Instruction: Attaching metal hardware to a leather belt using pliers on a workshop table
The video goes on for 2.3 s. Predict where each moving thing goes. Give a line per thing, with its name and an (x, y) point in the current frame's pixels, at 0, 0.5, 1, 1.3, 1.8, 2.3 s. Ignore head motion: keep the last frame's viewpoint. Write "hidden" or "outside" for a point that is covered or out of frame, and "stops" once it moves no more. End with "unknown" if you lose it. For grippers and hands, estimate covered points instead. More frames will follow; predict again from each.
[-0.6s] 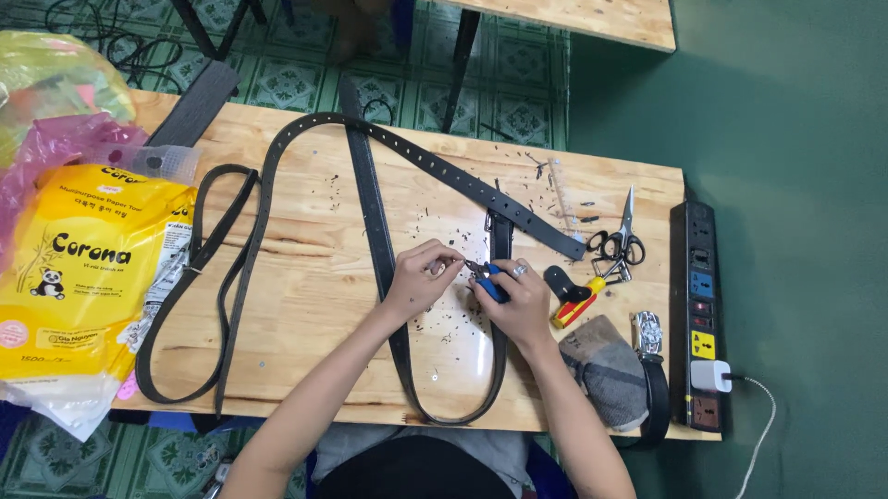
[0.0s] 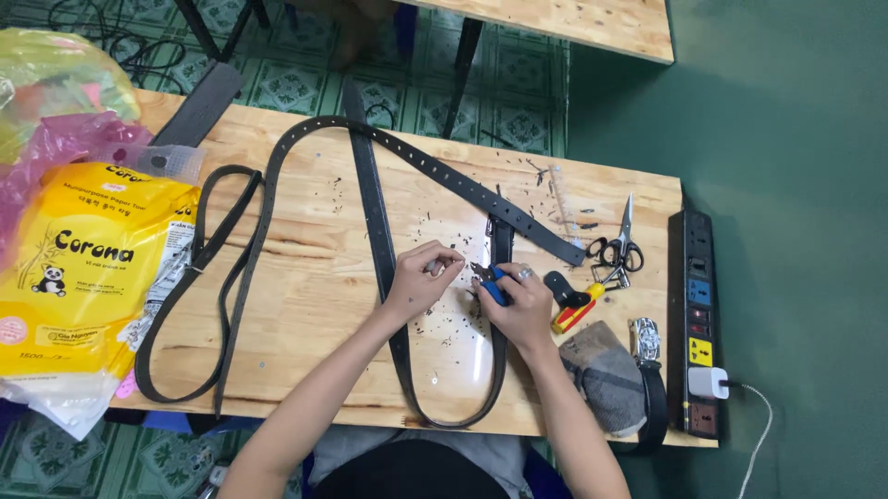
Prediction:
small metal hardware piece: (462, 262) (465, 262) (464, 264) (460, 258) (461, 267) (451, 245)

